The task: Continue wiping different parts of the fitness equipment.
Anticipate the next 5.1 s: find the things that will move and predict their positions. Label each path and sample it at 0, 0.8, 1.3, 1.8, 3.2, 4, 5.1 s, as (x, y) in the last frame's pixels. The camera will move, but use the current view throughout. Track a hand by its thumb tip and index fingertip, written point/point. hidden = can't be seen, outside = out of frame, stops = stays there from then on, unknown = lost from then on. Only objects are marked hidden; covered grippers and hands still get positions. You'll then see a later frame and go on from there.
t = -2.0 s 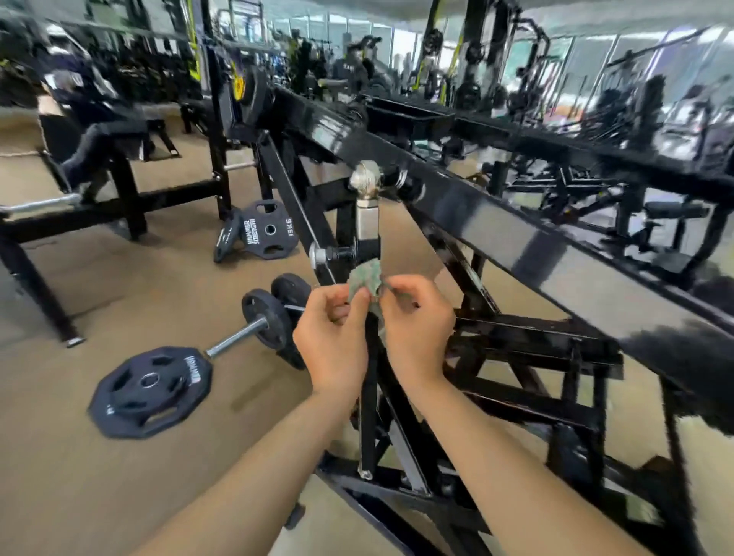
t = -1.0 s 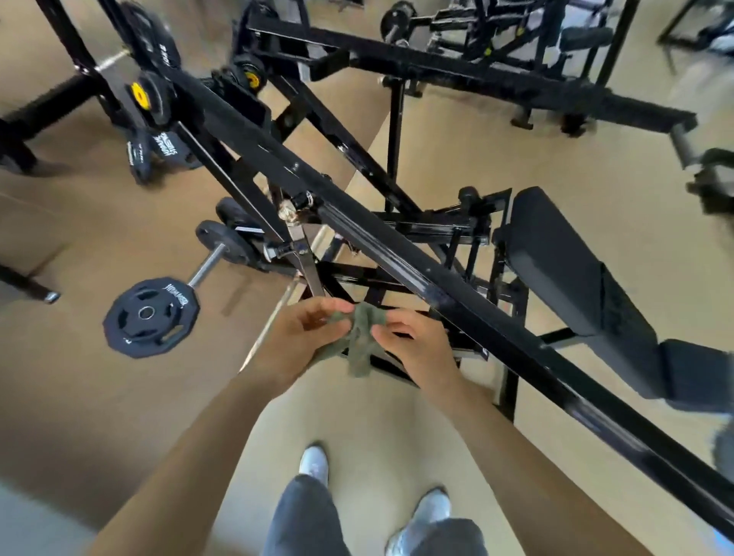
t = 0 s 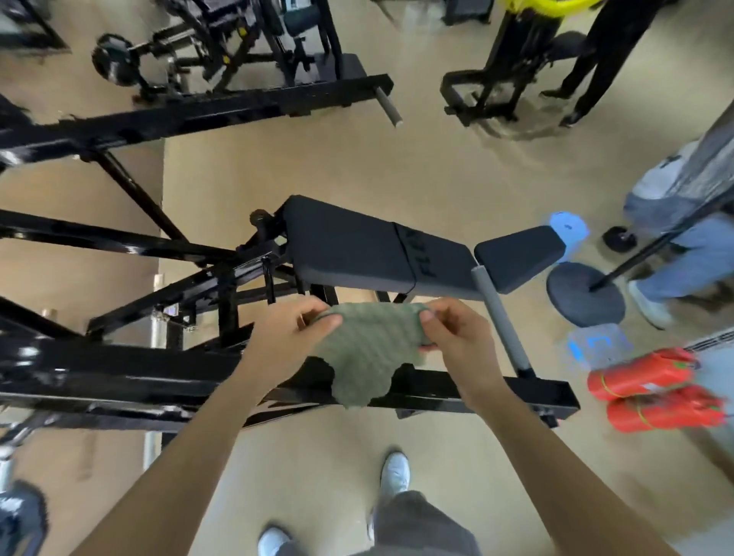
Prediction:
green cleaning rag: (369, 344) (331, 307) (323, 325) (326, 339) (313, 332) (237, 368) outside
left hand: (336, 318)/(332, 328) (317, 292)/(308, 302) (317, 324)/(314, 333) (327, 346)/(319, 348) (308, 321)/(290, 334) (227, 383)/(217, 377) outside
right hand: (425, 314)/(420, 319) (354, 305)/(359, 309) (336, 336)/(338, 334) (339, 356)/(336, 331) (325, 334)/(328, 338) (267, 378)/(249, 349) outside

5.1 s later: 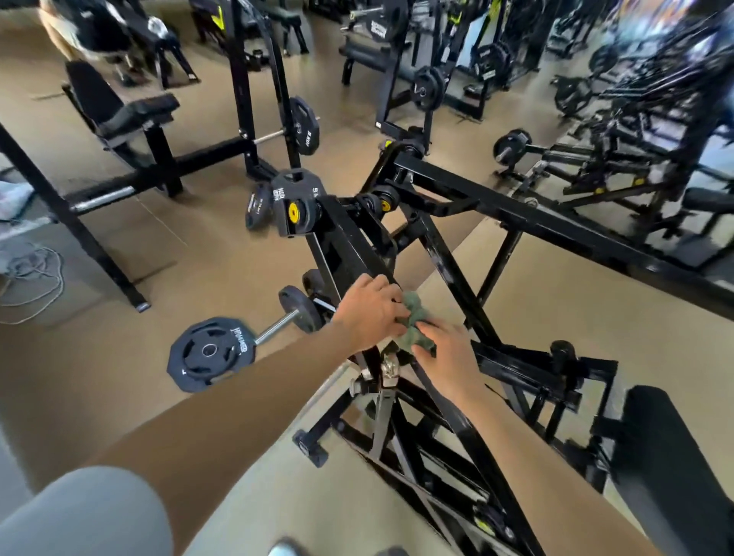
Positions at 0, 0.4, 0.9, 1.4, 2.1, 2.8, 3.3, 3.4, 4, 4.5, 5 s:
green cleaning rag: (413, 321) (370, 257) (331, 209) (311, 201) (338, 200) (359, 186) (385, 146) (389, 147) (390, 152) (399, 156) (400, 146)
left hand: (410, 322)/(412, 310) (358, 257)/(353, 250) (329, 190)/(320, 188) (302, 202)/(289, 199) (328, 200)/(336, 196) (358, 187)/(358, 187) (385, 143)/(384, 140) (392, 145)/(392, 144) (404, 152)/(404, 149) (412, 166)/(410, 157) (411, 157)/(409, 153)
right hand: (413, 348)/(418, 326) (365, 284)/(372, 259) (336, 219)/(337, 207) (318, 201)/(323, 197) (335, 196)/(344, 191) (364, 182)/(368, 183) (389, 147)/(391, 147) (392, 146)/(394, 145) (386, 148)/(388, 149) (392, 151)/(391, 148) (395, 138)/(396, 136)

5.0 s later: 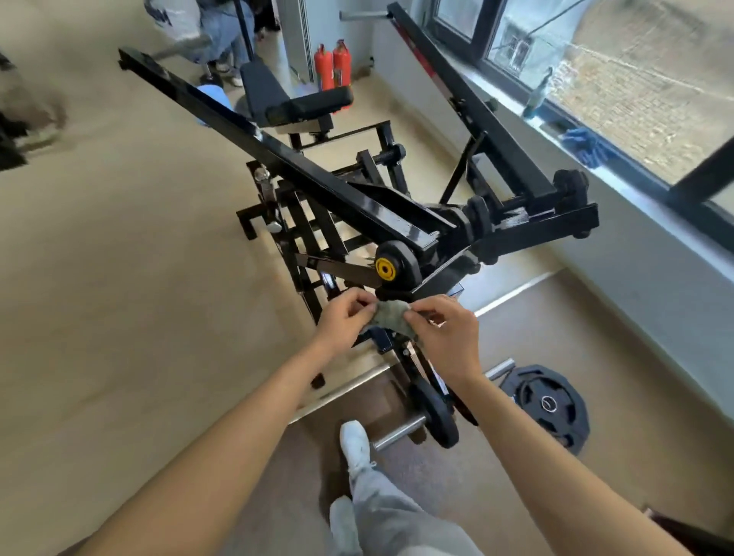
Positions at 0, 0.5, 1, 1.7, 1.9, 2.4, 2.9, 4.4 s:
green cleaning rag: (391, 318) (413, 238) (386, 235) (365, 224) (351, 205) (298, 173) (259, 143) (156, 76)
left hand: (372, 306)/(377, 304) (391, 206)/(389, 212) (382, 227)/(399, 206) (354, 224)/(385, 206) (338, 210)/(363, 195) (283, 171)/(302, 161) (246, 148)/(263, 134) (148, 76)/(158, 67)
right hand: (409, 313)/(408, 308) (450, 189)/(448, 187) (395, 235)/(400, 217) (368, 232)/(384, 208) (350, 219)/(363, 195) (297, 190)/(310, 162) (259, 151)/(270, 136) (153, 81)/(169, 71)

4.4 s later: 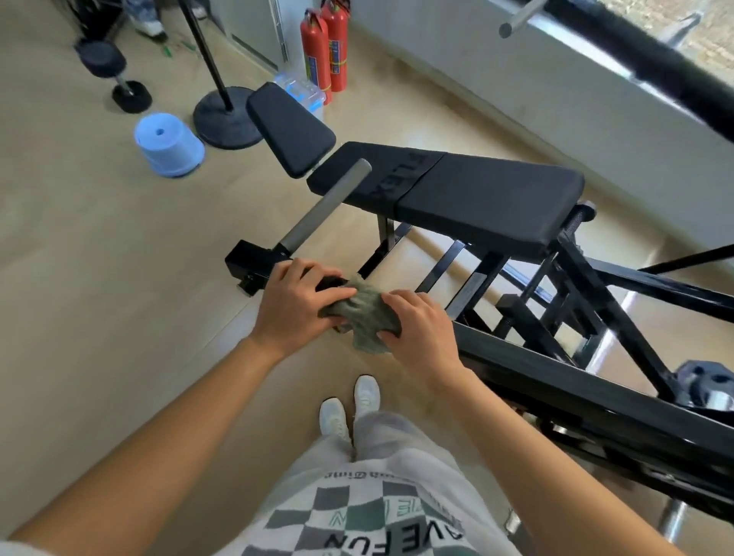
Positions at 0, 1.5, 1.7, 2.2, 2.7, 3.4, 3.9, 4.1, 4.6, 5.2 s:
green cleaning rag: (365, 313) (271, 275) (296, 287) (306, 291) (310, 289) (388, 319) (475, 353) (506, 368) (640, 421) outside
left hand: (347, 315)/(349, 286) (255, 273)/(274, 254) (280, 286)/(299, 265) (330, 274)/(350, 280) (332, 274)/(352, 282) (412, 317)/(434, 313) (505, 357)/(519, 344) (542, 371)/(556, 359) (680, 426)/(691, 411) outside
right hand: (377, 332)/(383, 294) (287, 295)/(302, 268) (316, 303)/(332, 281) (325, 330)/(338, 325) (330, 299)/(328, 300) (417, 330)/(410, 328) (514, 368)/(510, 370) (546, 383)/(542, 385) (688, 445)/(701, 463) outside

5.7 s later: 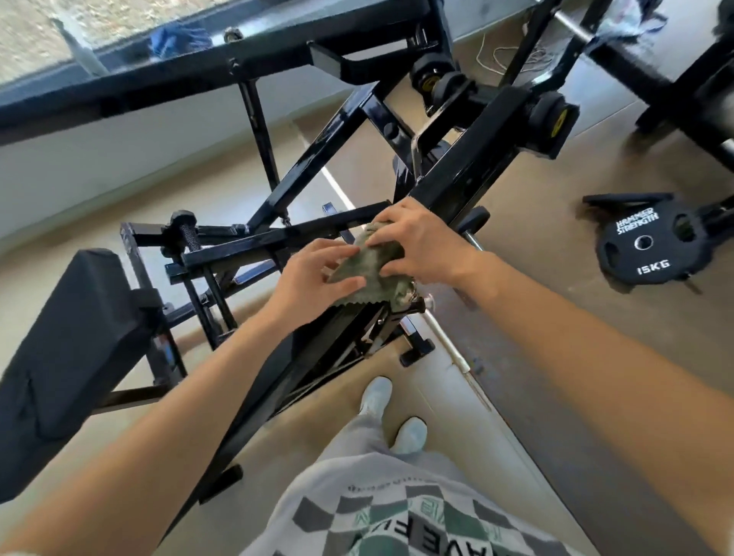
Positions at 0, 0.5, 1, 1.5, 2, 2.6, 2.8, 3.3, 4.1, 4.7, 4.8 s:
green cleaning rag: (367, 273) (427, 195) (489, 145) (521, 175) (516, 202) (494, 164) (495, 162) (462, 209) (419, 263) (398, 262) (404, 256)
left hand: (363, 281)/(358, 250) (430, 215)/(417, 180) (484, 159)/(490, 126) (508, 158)/(517, 153) (514, 191)/(517, 191) (430, 212)/(410, 189) (431, 212)/(411, 189) (429, 215)/(410, 189) (332, 325)/(315, 295) stops
right hand: (381, 271)/(370, 238) (446, 218)/(442, 177) (495, 171)/(505, 143) (530, 200)/(537, 160) (516, 202)/(504, 190) (507, 148)/(490, 151) (511, 146)/(489, 148) (480, 185)/(458, 190) (422, 256)/(410, 256) (390, 264)/(400, 255) (397, 255)/(407, 249)

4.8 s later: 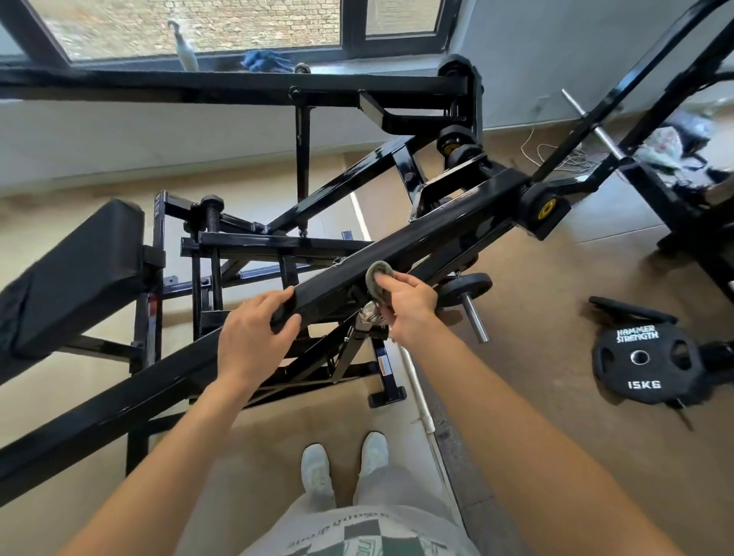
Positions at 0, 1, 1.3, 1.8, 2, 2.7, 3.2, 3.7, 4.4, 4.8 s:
green cleaning rag: (378, 279) (445, 244) (397, 273) (325, 347) (318, 324) (201, 405) (258, 366) (298, 342) (133, 442) (32, 498)
left hand: (295, 316)/(289, 291) (296, 311)/(285, 295) (299, 312)/(288, 295) (252, 342)/(252, 306) (192, 373)/(188, 339) (184, 374)/(186, 339) (181, 376)/(184, 341) (180, 378)/(183, 343) outside outside
right hand: (372, 276)/(383, 274) (424, 246)/(433, 237) (394, 271)/(394, 260) (337, 336)/(331, 333) (326, 305)/(324, 302) (216, 389)/(211, 381) (272, 351)/(267, 346) (301, 334)/(299, 327) (147, 425)/(136, 420) (46, 481)/(41, 474)

